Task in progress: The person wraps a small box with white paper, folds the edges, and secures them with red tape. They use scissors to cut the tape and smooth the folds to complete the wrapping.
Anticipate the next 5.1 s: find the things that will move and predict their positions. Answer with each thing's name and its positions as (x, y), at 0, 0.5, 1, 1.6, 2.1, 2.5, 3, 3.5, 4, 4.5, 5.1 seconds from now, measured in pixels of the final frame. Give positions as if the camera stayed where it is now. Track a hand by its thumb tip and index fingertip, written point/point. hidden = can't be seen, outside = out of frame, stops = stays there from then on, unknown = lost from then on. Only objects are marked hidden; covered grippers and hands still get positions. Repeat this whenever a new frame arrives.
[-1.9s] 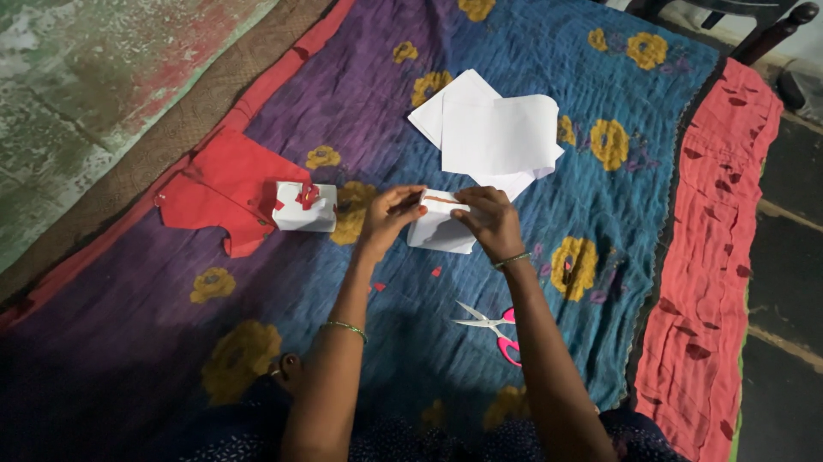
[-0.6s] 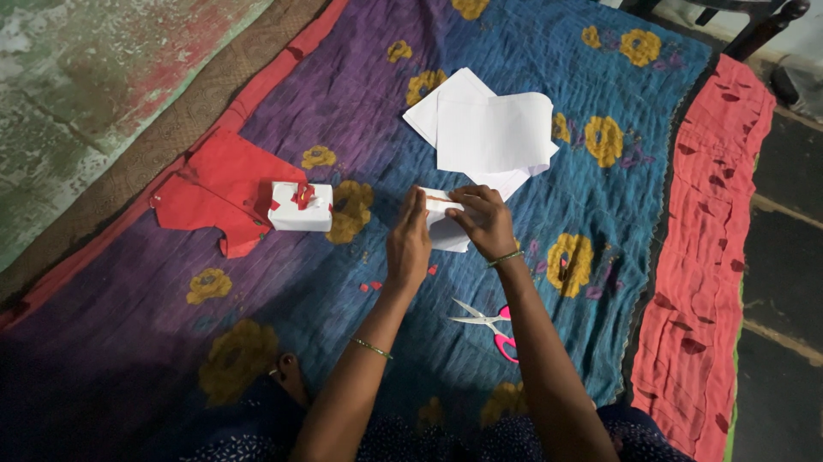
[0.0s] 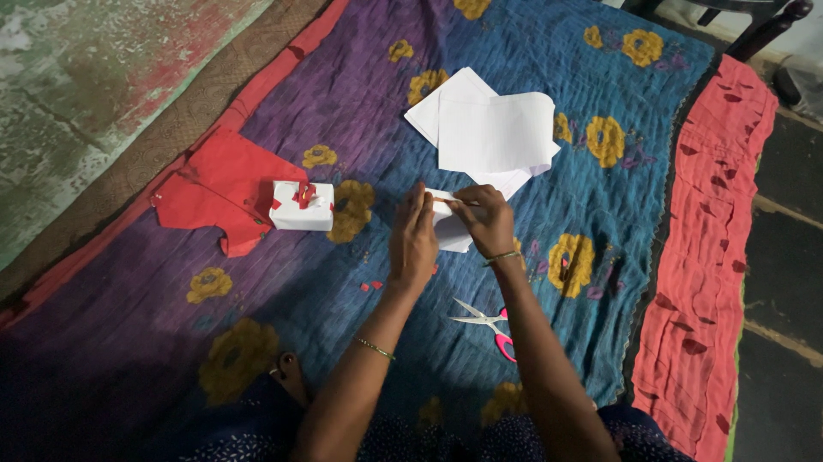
red tape roll: hidden hidden (499, 249) (501, 248) (530, 225) (529, 213) (509, 211) (463, 235) (469, 204) stops
right hand: (453, 204)/(457, 195) (459, 202)/(461, 196) (500, 234)/(506, 231) (499, 233)/(505, 236) (551, 212)/(546, 212) (554, 187)/(537, 185) (536, 192)/(521, 187) (464, 215)/(456, 217) (448, 199)/(459, 201) (448, 199)/(460, 196) (438, 202)/(460, 200)

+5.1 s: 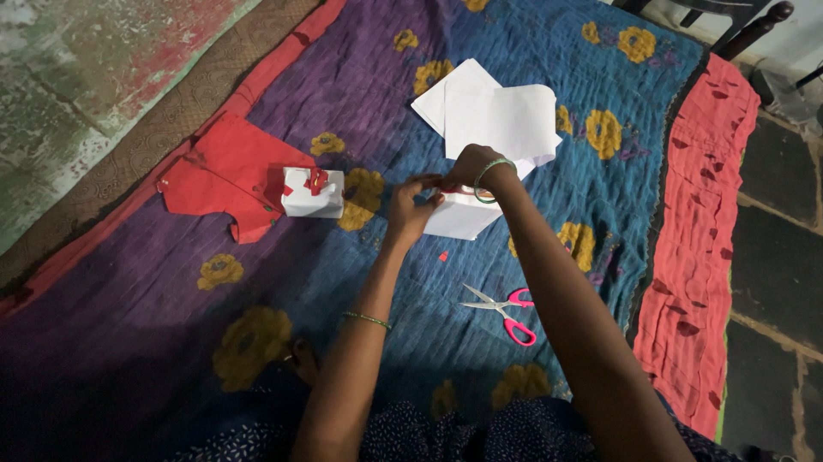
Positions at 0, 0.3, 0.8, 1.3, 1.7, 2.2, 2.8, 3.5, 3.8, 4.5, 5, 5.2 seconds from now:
right hand: (442, 187)/(463, 186) (443, 188)/(465, 185) (437, 193)/(453, 190) (432, 200)/(463, 160) (437, 199)/(453, 171) (443, 190)/(464, 192) (442, 184)/(466, 183) (454, 176)/(475, 176) (452, 172)/(475, 171) (453, 168)/(470, 175) (456, 160)/(478, 172) (478, 155)/(492, 163)

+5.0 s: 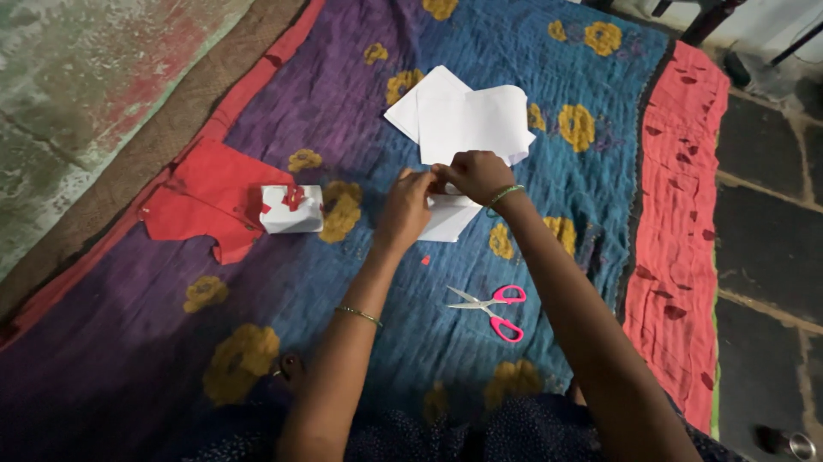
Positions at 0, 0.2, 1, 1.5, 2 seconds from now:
pink-handled scissors: (484, 304) (484, 304) (490, 314) (516, 315) (457, 255)
left hand: (426, 192)/(435, 180) (425, 192)/(432, 176) (446, 181)/(439, 173) (434, 172)/(429, 162) (436, 168)/(429, 157)
right hand: (434, 169)/(458, 179) (456, 162)/(472, 169) (504, 329)/(502, 292) (524, 321)/(502, 305) (451, 274)/(462, 255)

